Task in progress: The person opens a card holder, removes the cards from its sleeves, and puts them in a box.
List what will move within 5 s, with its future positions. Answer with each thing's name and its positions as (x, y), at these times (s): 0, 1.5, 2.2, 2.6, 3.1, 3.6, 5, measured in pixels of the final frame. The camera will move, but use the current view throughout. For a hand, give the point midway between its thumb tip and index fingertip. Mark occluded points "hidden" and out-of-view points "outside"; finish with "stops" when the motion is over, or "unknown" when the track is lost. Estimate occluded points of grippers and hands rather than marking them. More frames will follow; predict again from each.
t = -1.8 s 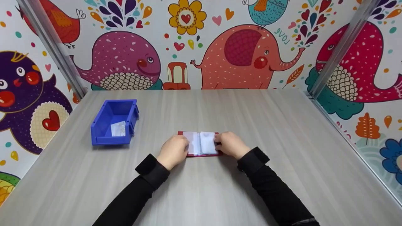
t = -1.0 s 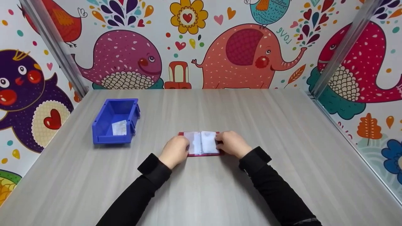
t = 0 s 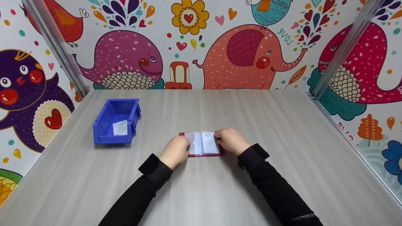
left hand: (185, 154) (184, 154) (185, 154) (185, 154) (187, 152) (195, 151) (188, 148)
right hand: (216, 143) (217, 148) (217, 150) (211, 150) stops

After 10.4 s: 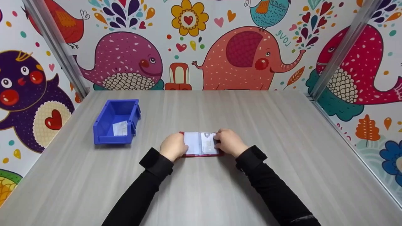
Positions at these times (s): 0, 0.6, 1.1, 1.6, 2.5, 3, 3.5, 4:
left hand: (184, 149) (197, 141) stops

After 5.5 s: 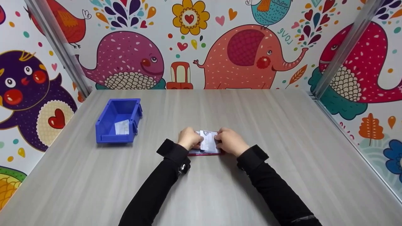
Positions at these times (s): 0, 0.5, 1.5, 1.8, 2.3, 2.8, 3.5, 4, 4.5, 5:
white printed card: (208, 141) (206, 141) (200, 140) (199, 140) (198, 140) (194, 140) (180, 131) (161, 122) (144, 118) (132, 116)
left hand: (199, 142) (198, 142) (193, 142) (192, 141) (191, 142) (189, 141) (173, 132) (154, 123) (136, 120) (123, 118)

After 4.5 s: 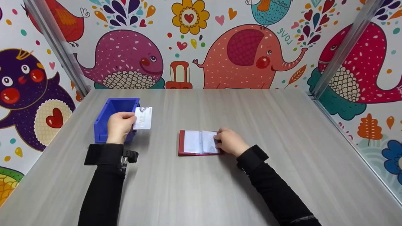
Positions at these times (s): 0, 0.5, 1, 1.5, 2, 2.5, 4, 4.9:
white printed card: (143, 118) (130, 116) (117, 115) (117, 119) (123, 122) stops
left hand: (135, 119) (121, 117) (107, 117) (106, 121) (109, 121) (111, 120) (151, 119) (178, 134)

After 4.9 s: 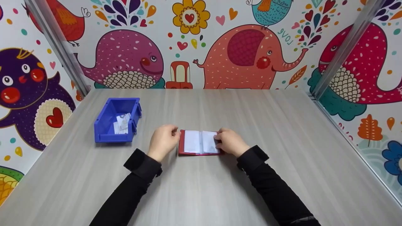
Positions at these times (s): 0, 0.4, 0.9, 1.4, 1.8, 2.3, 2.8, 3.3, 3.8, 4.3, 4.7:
left hand: (178, 134) (184, 143) (187, 147) (186, 151) stops

